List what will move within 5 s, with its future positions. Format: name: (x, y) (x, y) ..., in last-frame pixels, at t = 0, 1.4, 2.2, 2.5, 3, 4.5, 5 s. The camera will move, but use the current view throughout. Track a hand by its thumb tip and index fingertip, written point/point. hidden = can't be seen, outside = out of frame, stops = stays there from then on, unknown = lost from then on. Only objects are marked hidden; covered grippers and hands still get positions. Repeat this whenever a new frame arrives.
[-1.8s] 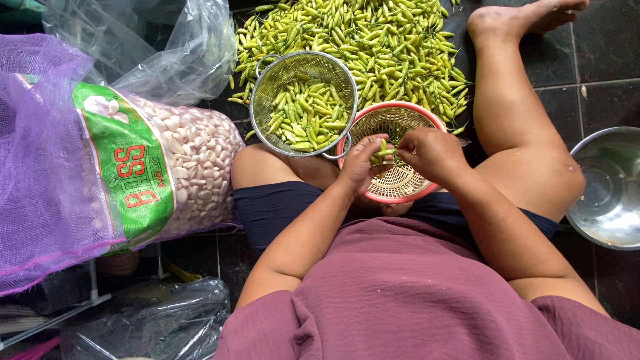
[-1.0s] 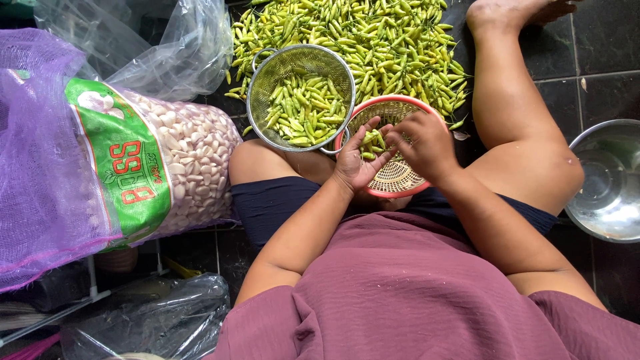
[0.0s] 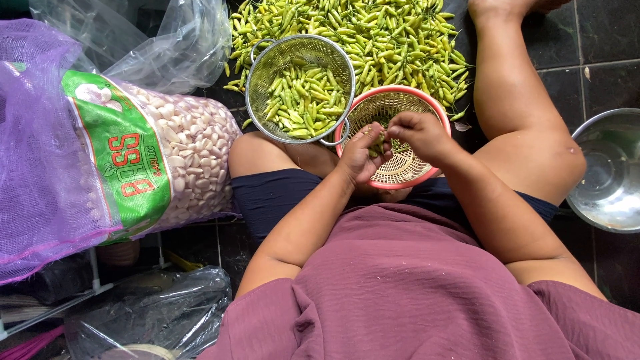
handful of green chilies: (377, 145) (371, 132) hidden hidden hidden hidden hidden
single green chili: hidden hidden (374, 129) (387, 126) hidden hidden hidden
left hand: (375, 124)/(379, 129) (383, 130)/(378, 126) (363, 117)/(350, 90) (384, 134)/(383, 124) (314, 101)/(317, 91) (389, 150)/(393, 132) (401, 169)/(408, 159)
right hand: (387, 132)/(383, 131) (397, 122)/(397, 123) (388, 132)/(388, 132) (396, 125)/(394, 124) (375, 157)/(377, 157) (361, 65)/(369, 46) (368, 68)/(361, 64)

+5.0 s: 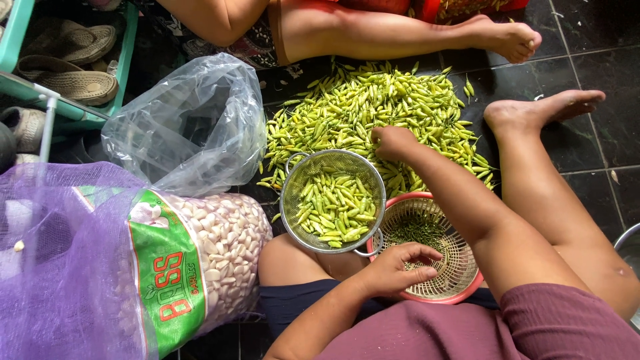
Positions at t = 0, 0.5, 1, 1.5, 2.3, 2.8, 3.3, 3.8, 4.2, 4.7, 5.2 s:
handful of green chilies: hidden (411, 141) (394, 236) (395, 247) (401, 250) (403, 253) (401, 254) (403, 250) (406, 256) (399, 241) (401, 243)
left hand: (431, 275)/(438, 261) (403, 226)/(417, 216) (373, 209)/(394, 212) (374, 214)/(408, 225) (408, 234)/(407, 226) (417, 242)/(418, 236) (379, 218)/(410, 227) (377, 217)/(415, 221) (409, 230)/(417, 232) (388, 215)/(404, 212) (394, 217)/(410, 221)
right hand: (383, 149)/(376, 145) (402, 145)/(400, 131) (405, 238)/(394, 225) (404, 246)/(401, 231) (417, 225)/(423, 228) (409, 235)/(409, 235) (404, 241)/(406, 231) (398, 237)/(403, 235) (418, 221)/(412, 216) (412, 241)/(409, 237) (411, 248)/(410, 241)

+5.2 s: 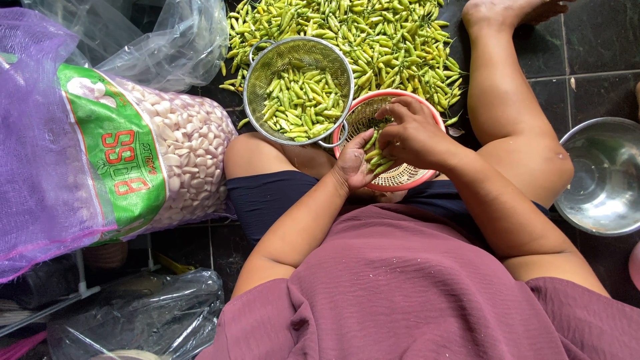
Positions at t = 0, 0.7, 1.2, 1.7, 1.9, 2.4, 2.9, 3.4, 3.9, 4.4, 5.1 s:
handful of green chilies: (376, 153) (380, 157) (368, 147) (370, 148) (375, 152) (374, 143) (378, 139) (373, 140) (377, 145) (371, 138) (366, 130)
left hand: (371, 128)/(386, 130) (381, 132)/(392, 141) (360, 126)/(379, 131) (359, 123)/(375, 126) (373, 129)/(382, 133) (384, 135)/(386, 130) (368, 126)/(380, 125) (370, 128)/(378, 123) (382, 134)/(387, 136) (381, 128)/(381, 125) (358, 111)/(361, 111)
right hand: (384, 154)/(384, 146) (397, 133)/(394, 132) (384, 153)/(378, 128) (389, 142)/(389, 138) (393, 142)/(395, 136) (405, 128)/(405, 129) (383, 171)/(380, 162) (388, 146)/(386, 132) (389, 136)/(397, 108) (390, 140)/(392, 136) (388, 147)/(387, 124)

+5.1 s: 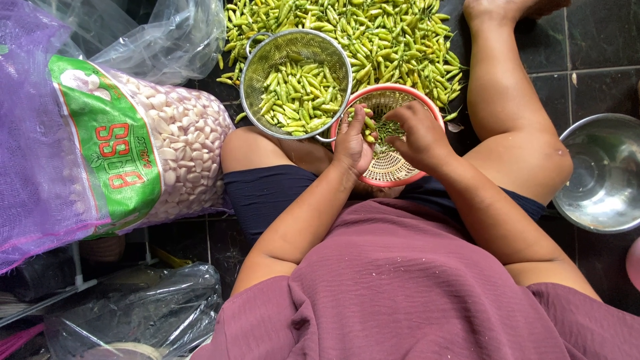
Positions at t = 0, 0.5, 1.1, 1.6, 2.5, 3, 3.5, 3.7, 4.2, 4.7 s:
handful of green chilies: hidden hidden hidden hidden hidden hidden (408, 55) (406, 55) (380, 142) (375, 144)
left hand: (358, 106)/(361, 106) (356, 97)/(358, 100) (344, 97)/(327, 78) (379, 145)/(383, 131) (332, 104)/(332, 95) (395, 146)/(397, 139) (381, 120)/(388, 112) (371, 105)/(386, 104) (364, 118)/(380, 119) (370, 129)/(377, 123)
right hand: (388, 142)/(387, 118) (382, 136)/(379, 130) (373, 123)/(372, 120) (392, 139)/(388, 136) (379, 90)/(385, 78) (369, 81)/(375, 66) (398, 43)/(401, 35) (581, 14)/(570, 11) (391, 131)/(378, 127) (400, 141)/(399, 130)

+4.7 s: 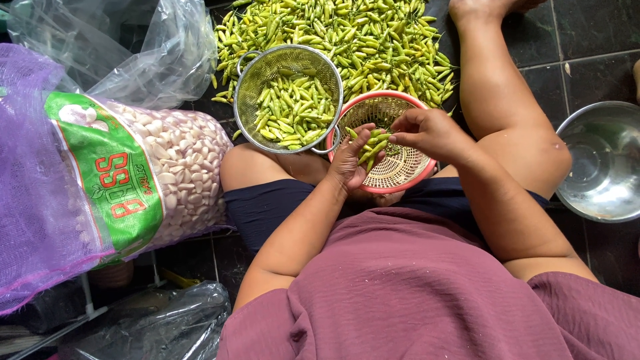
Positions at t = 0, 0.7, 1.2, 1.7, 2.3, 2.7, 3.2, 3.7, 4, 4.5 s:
handful of green chilies: (370, 146) (372, 144) (377, 148) (374, 150) (383, 157) (381, 158) (384, 162) (378, 154) stops
left hand: (364, 132)/(370, 126) (385, 153)/(380, 132) (388, 154)/(384, 137) (377, 139)/(374, 136) (396, 165)/(391, 158) (398, 169)/(391, 159) (401, 176)/(397, 168) (396, 162)/(390, 155) stops
right hand: (393, 142)/(392, 131) (396, 139)/(389, 123) (399, 125)/(397, 115) (394, 143)/(395, 140) (377, 156)/(375, 151) (381, 155)/(382, 152) (386, 154)/(385, 155) (383, 155)/(379, 142) (380, 156)/(380, 148) (383, 150)/(382, 146)

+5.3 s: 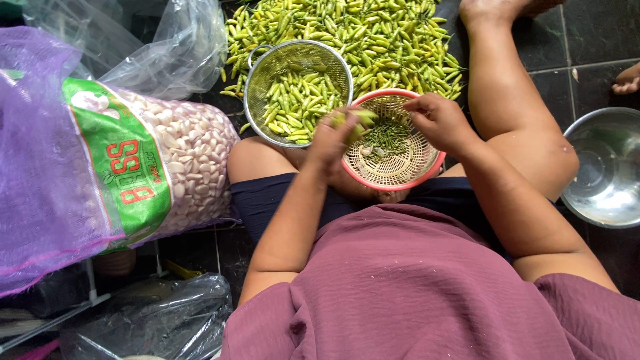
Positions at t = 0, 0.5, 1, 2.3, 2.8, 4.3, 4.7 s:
handful of green chilies: (354, 122) (361, 129) (328, 120) (332, 124) (345, 132) (342, 146) (353, 145)
left hand: (358, 114)/(361, 107) (353, 118)/(362, 104) (319, 110)/(324, 102) (335, 108)/(333, 109) (357, 130)/(360, 126) (336, 119)/(350, 122) (360, 125)/(369, 119)
right hand: (413, 118)/(406, 109) (373, 124)/(372, 98) (346, 118)/(341, 101) (325, 109)/(327, 104) (394, 111)/(396, 104) (349, 142)/(350, 136) (367, 126)/(364, 118)

